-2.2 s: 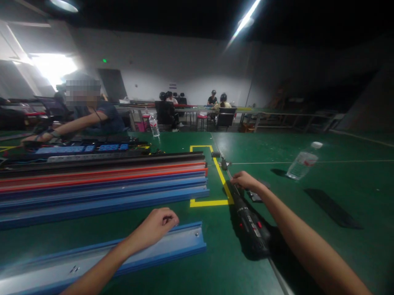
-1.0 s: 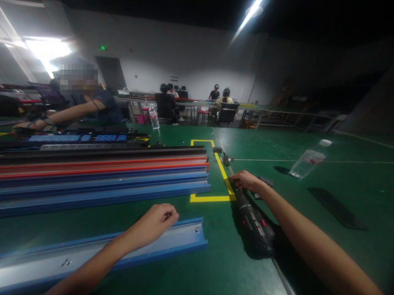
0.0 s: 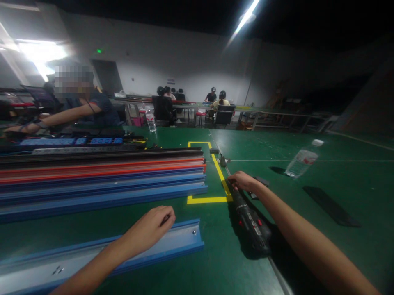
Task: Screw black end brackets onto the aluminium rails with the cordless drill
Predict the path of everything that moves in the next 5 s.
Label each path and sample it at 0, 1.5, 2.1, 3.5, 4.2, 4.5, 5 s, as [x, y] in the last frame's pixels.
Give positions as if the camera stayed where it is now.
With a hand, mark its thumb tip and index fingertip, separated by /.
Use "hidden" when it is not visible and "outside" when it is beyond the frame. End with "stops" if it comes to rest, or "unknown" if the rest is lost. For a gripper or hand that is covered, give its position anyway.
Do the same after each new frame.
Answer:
black cordless drill: [250, 225] [250, 225] [252, 226] [264, 256] stops
black end bracket: hidden hidden hidden [250, 176] [237, 195] [210, 240] [231, 237]
left hand: [176, 217]/[171, 227] [179, 259]/[180, 228] stops
right hand: [224, 177]/[224, 179] [274, 260]/[262, 222] [271, 242]/[256, 217] [251, 180]/[246, 175] [232, 188]/[233, 188] [219, 229]/[220, 219] [242, 223]/[242, 215]

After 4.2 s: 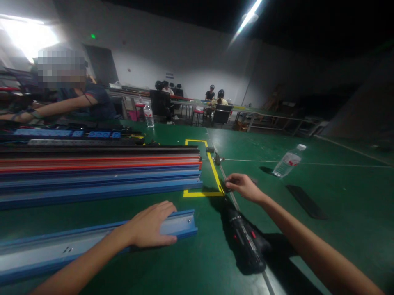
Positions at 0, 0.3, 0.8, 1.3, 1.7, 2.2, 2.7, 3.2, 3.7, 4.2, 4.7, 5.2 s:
black end bracket: [227, 188] [204, 218] [219, 214] [259, 205] [254, 207] [254, 207] [254, 207] [254, 207] [254, 207] [253, 204] [263, 215] [263, 217]
black end bracket: [248, 190] [248, 190] [248, 190] [248, 190] [248, 190] [247, 188] [252, 192] [251, 196] [253, 197] [261, 200] stops
right hand: [224, 184]/[225, 184] [210, 216]/[212, 209] [230, 212]/[231, 206] [268, 206]/[264, 208] [264, 203]/[254, 196] [247, 192]/[251, 193] [254, 194]/[255, 196] [249, 198]/[248, 200] [251, 202]/[250, 199] [256, 201]/[253, 197] [266, 214]/[263, 205] [277, 229]/[259, 206]

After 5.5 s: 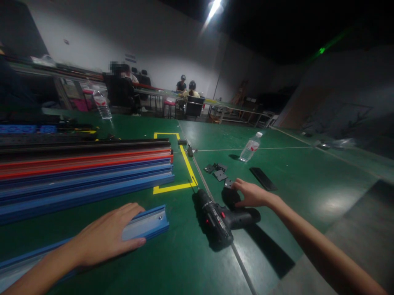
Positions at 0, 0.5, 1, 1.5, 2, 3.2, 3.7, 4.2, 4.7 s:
right hand: [238, 206]/[232, 191] [233, 203]/[233, 190] [231, 192]/[227, 192] [233, 186]/[228, 183] [230, 179]/[227, 182] [234, 184]/[224, 186] [232, 182]/[228, 185] [229, 185]/[228, 186] [228, 184]/[228, 186]

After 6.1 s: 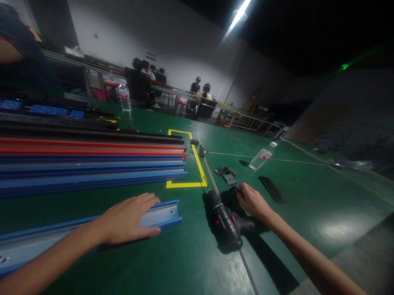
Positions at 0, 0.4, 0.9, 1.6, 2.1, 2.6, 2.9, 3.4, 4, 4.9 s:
black end bracket: [233, 196] [234, 197] [235, 199] [204, 208] [183, 219] [177, 232] [177, 234] [179, 244] [196, 218] [193, 212]
left hand: [157, 229]/[160, 206] [156, 228]/[160, 206] [156, 228]/[160, 206] [182, 231]/[185, 215] [180, 232]/[180, 226] [177, 236]/[175, 247] [174, 240]/[175, 247] [175, 238]/[177, 251] [172, 248]/[176, 247] [169, 224]/[163, 197]
right hand: [239, 193]/[238, 191] [238, 199]/[234, 195] [239, 210]/[234, 197] [201, 232]/[202, 207] [173, 244]/[182, 224] [168, 254]/[178, 239] [168, 256]/[177, 239] [173, 269]/[179, 251] [193, 219]/[185, 217] [194, 212]/[192, 210]

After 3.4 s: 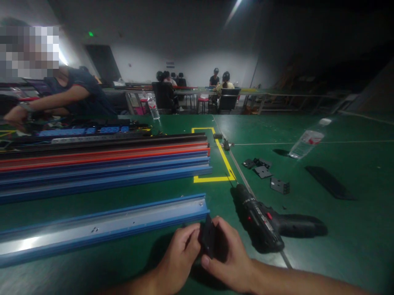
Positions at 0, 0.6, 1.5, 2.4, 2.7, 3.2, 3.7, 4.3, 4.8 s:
black end bracket: [208, 236] [225, 213] [219, 206] [197, 199] [195, 198] [195, 197] [194, 198] [192, 199] [195, 201]
left hand: [202, 229]/[207, 242] [204, 239]/[207, 239] [199, 216]/[191, 191] [182, 216]/[178, 195] [185, 214]/[183, 193] [195, 213]/[196, 189] [196, 213]/[196, 190] [196, 214]/[196, 190] [196, 210]/[196, 194]
right hand: [203, 258]/[209, 242] [221, 213]/[214, 211] [219, 206]/[218, 204] [206, 199]/[199, 202] [203, 203]/[195, 191] [201, 207]/[190, 180] [200, 210]/[190, 183] [197, 210]/[188, 182] [204, 185]/[196, 174]

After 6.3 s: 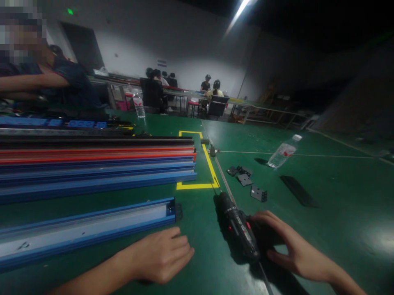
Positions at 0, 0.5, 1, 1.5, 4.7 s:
black cordless drill: [241, 230] [242, 231] [242, 233] [265, 229] [243, 210]
left hand: [186, 259]/[192, 252] [183, 259]/[185, 256] [186, 254]/[184, 251] [190, 203]/[192, 206] unknown
right hand: [272, 250]/[251, 219] [254, 235]/[245, 224] [263, 227]/[247, 215] [274, 227]/[263, 211] [246, 224]/[230, 226]

